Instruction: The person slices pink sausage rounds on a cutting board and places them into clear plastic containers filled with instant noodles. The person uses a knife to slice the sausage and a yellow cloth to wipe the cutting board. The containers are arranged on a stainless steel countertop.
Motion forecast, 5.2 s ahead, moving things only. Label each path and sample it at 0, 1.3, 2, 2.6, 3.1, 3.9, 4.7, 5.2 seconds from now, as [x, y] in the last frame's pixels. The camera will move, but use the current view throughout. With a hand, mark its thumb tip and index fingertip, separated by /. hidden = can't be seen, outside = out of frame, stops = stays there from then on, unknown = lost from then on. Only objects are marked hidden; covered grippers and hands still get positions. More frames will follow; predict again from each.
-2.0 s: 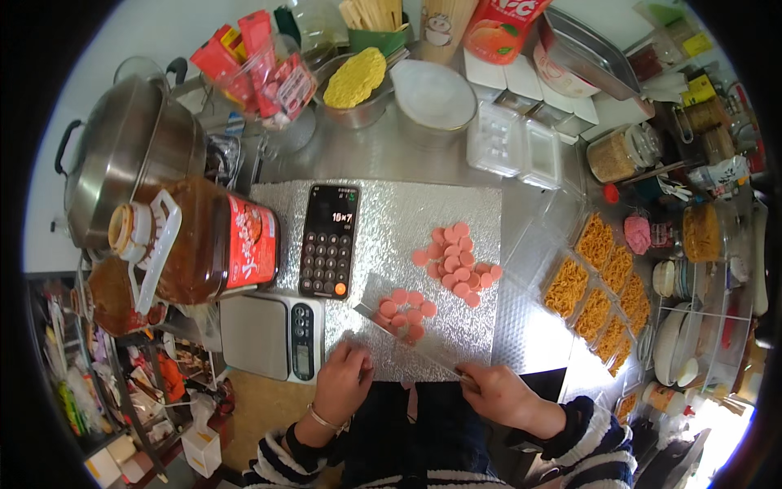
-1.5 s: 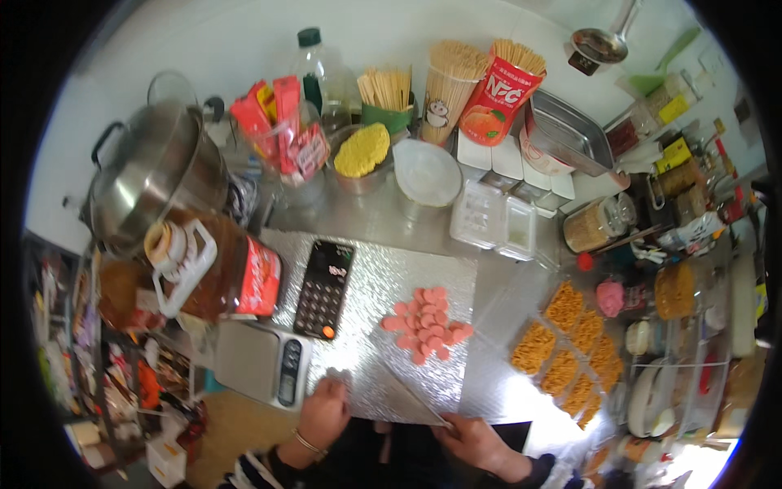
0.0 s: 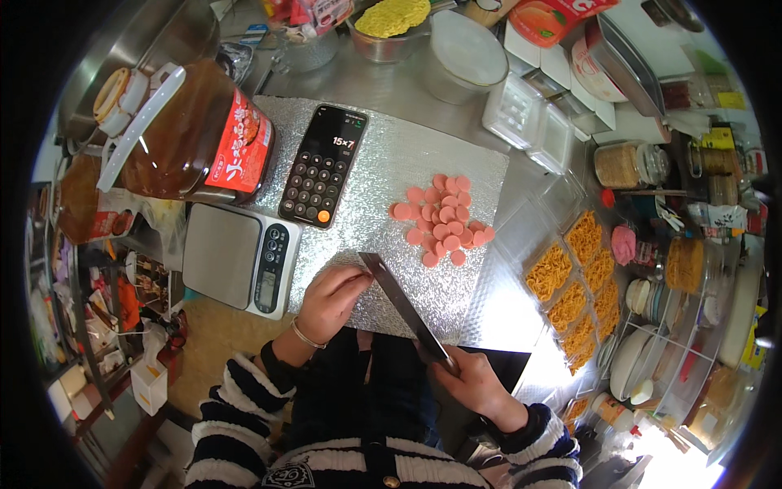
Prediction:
steel cleaver: [403, 306] [409, 302] [424, 302] [445, 322] [446, 325] [503, 379] outside [488, 350]
pile of pink sausage slices: [442, 219] [442, 219] [442, 219] [442, 219] [442, 219] [415, 183] [422, 209] [444, 221]
left hand: [360, 286]/[366, 278] [361, 283]/[366, 273] [365, 278]/[369, 267] [419, 286]/[435, 262] [421, 276]/[430, 267] [457, 218]/[473, 208] [407, 189]/[407, 181] [429, 217]/[440, 209]
right hand: [438, 368]/[436, 349] [460, 356]/[455, 345] [449, 364]/[453, 343] [463, 372]/[483, 341] [465, 372]/[480, 348] [478, 429]/[492, 412] outside [471, 395]/[460, 403]

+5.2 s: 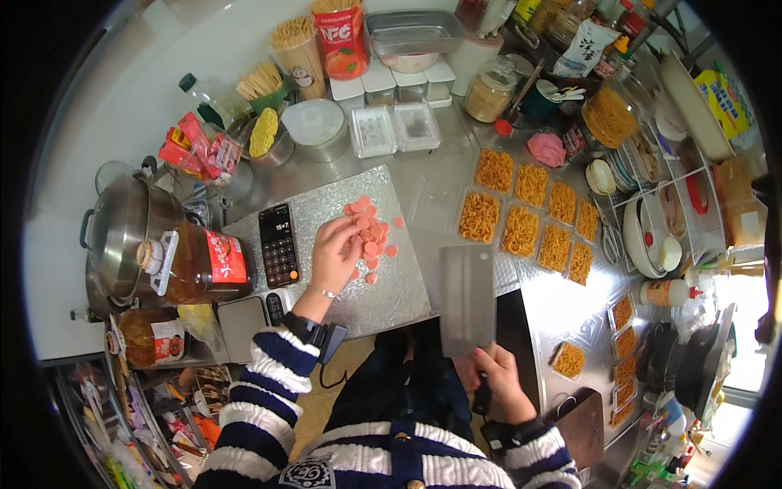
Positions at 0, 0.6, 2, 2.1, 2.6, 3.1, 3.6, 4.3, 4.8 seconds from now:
steel cleaver: [468, 306] [416, 278] [388, 283] [386, 281] [382, 283] [384, 281] [390, 284] [395, 295] [393, 305]
pile of pink sausage slices: [370, 235] [370, 238] [374, 256] [374, 257] [372, 257] [374, 265] [378, 271] [383, 276] [381, 287]
left hand: [355, 238]/[357, 229] [366, 234]/[366, 207] [358, 245]/[343, 223] [363, 238]/[348, 217] [360, 247]/[357, 228] [355, 220]/[356, 202] [370, 238]/[378, 232] [348, 241]/[355, 227] [350, 288]/[342, 267]
right hand: [476, 350]/[473, 362] [422, 314]/[420, 324] [383, 321]/[385, 331] [380, 318]/[383, 329] [378, 321]/[381, 330] [396, 319]/[393, 330] [402, 315]/[404, 330] [415, 326]/[416, 337] [414, 335]/[417, 345]

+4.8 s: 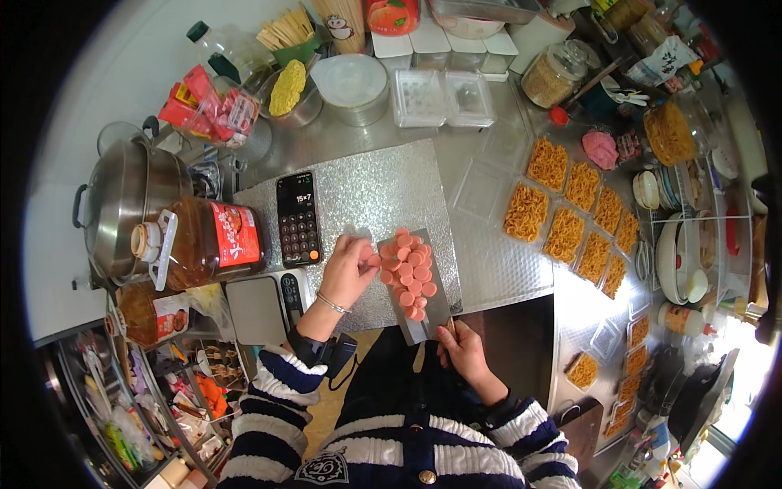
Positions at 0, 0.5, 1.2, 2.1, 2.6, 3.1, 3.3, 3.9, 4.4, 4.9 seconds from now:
steel cleaver: [419, 293] [416, 295] [403, 256] [426, 256] [431, 265] [421, 244] [410, 239] [443, 238] [458, 212] [463, 209]
pile of pink sausage slices: [408, 271] [408, 274] [402, 224] [424, 231] [432, 238] [426, 207] [413, 207] [468, 202] [465, 188] [472, 185]
pink sausage slice: hidden hidden hidden hidden hidden hidden hidden hidden [571, 167] [551, 154]
left hand: [374, 270]/[368, 247] [393, 265]/[391, 251] [347, 272]/[341, 255] [359, 280]/[355, 274] [424, 242]/[430, 234] [405, 292]/[414, 308] [401, 279]/[420, 279] [435, 279]/[439, 255] [453, 252]/[461, 239] [457, 250]/[465, 236]
right hand: [439, 329]/[440, 338] [434, 329]/[435, 339] [424, 302]/[418, 311] [437, 301]/[436, 309] [438, 308]/[436, 316] [422, 300]/[416, 303] [403, 307]/[398, 306] [438, 262]/[436, 248] [574, 165]/[572, 166] [544, 152]/[551, 152]

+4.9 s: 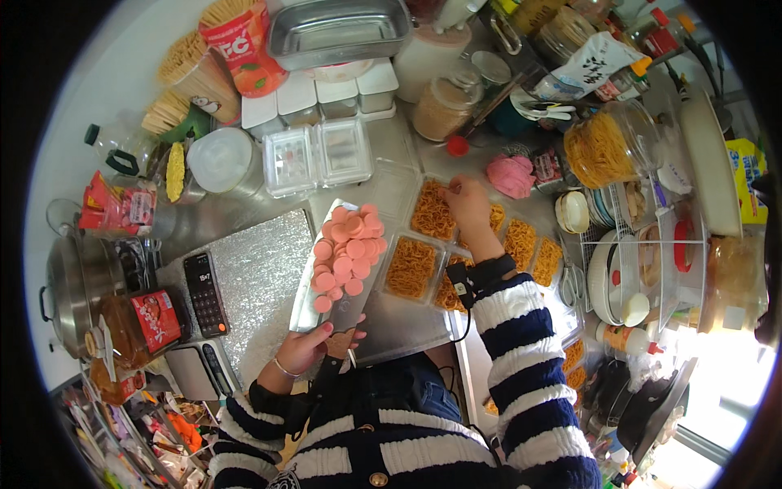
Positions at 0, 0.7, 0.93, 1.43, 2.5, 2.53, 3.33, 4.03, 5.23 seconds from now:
pile of pink sausage slices: [347, 252] [363, 252] [365, 253] [364, 252] [362, 245] [363, 245] [349, 256] [360, 259] [351, 260]
right hand: [443, 189]/[452, 187] [384, 240]/[381, 222] [385, 243]/[383, 227] [386, 236]/[384, 223] [434, 234]/[435, 222] [427, 240]/[427, 228] [434, 250]/[432, 244] [369, 293]/[366, 274] [413, 282]/[419, 276]

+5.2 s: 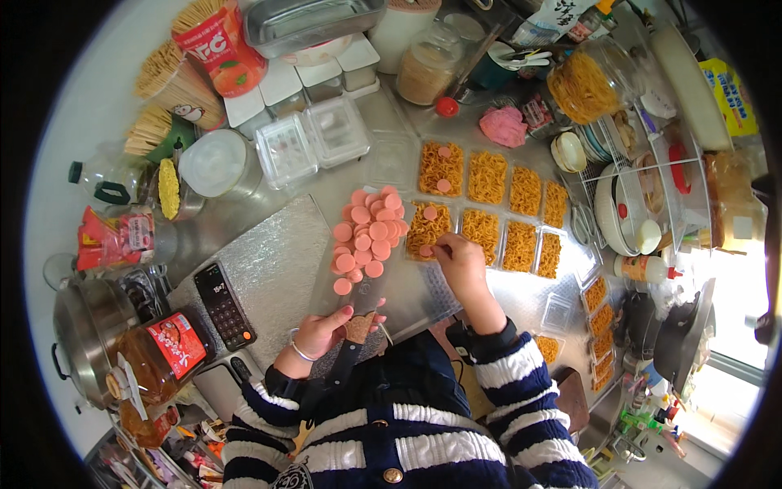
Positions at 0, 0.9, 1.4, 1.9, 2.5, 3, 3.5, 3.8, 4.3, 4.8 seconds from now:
steel cleaver: [359, 263] [416, 242] [404, 209] [418, 219] [419, 227] [424, 227] [415, 228] [380, 228] [345, 238] [348, 243]
pile of pink sausage slices: [368, 233] [424, 216] [407, 183] [425, 193] [427, 203] [435, 204] [423, 206] [384, 206] [344, 216] [348, 219]
pink sausage slice: hidden hidden hidden hidden hidden [479, 177] [510, 178] [488, 197] stops
left hand: [350, 307]/[369, 289] [404, 288]/[414, 266] [399, 252]/[409, 238] [409, 263]/[418, 247] [411, 271]/[419, 252] [414, 271]/[423, 253] [405, 273]/[415, 251] [376, 275]/[387, 259] [345, 287]/[356, 266] [344, 291]/[356, 269]
right hand: [432, 245]/[437, 238] [453, 228]/[453, 213] [485, 165]/[485, 162] [477, 167]/[474, 149] [471, 178]/[467, 163] [482, 183]/[480, 174] [510, 181]/[510, 175] [482, 198]/[485, 195] [447, 176]/[451, 174] [456, 177]/[460, 174]

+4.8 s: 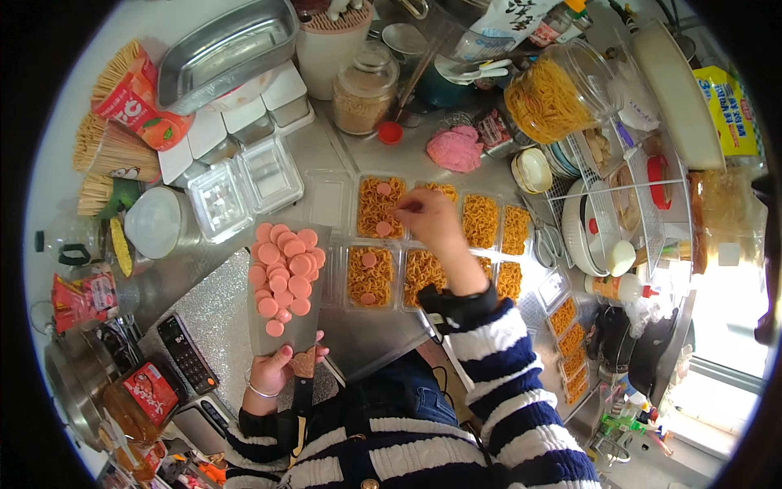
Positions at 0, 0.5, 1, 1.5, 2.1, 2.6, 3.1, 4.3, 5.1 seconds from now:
steel cleaver: [288, 296] [310, 300] [337, 301] [336, 311] [322, 307] [313, 304] [336, 306] [395, 289] [369, 301]
pile of pink sausage slices: [286, 271] [314, 274] [341, 275] [340, 285] [327, 279] [316, 280] [343, 281] [414, 259] [371, 271]
pink sausage slice: [395, 211] [428, 261] [434, 263] [434, 263] [434, 263] [434, 263] [434, 263] hidden hidden
pink sausage slice: hidden hidden hidden hidden [433, 279] [435, 286] [430, 296] hidden hidden
left hand: [287, 348]/[300, 319] [308, 352]/[322, 325] [332, 352]/[343, 322] [330, 359]/[343, 329] [317, 353]/[332, 329] [310, 354]/[325, 330] [327, 357]/[342, 329] [402, 340]/[417, 320] [362, 346]/[377, 328]
right hand: [400, 214]/[405, 209] [429, 259]/[434, 262] [365, 303]/[359, 287] [367, 313]/[365, 304] [443, 284]/[445, 279] [434, 288]/[440, 285] [431, 296]/[433, 287] [453, 291]/[446, 278] [391, 297]/[379, 281]

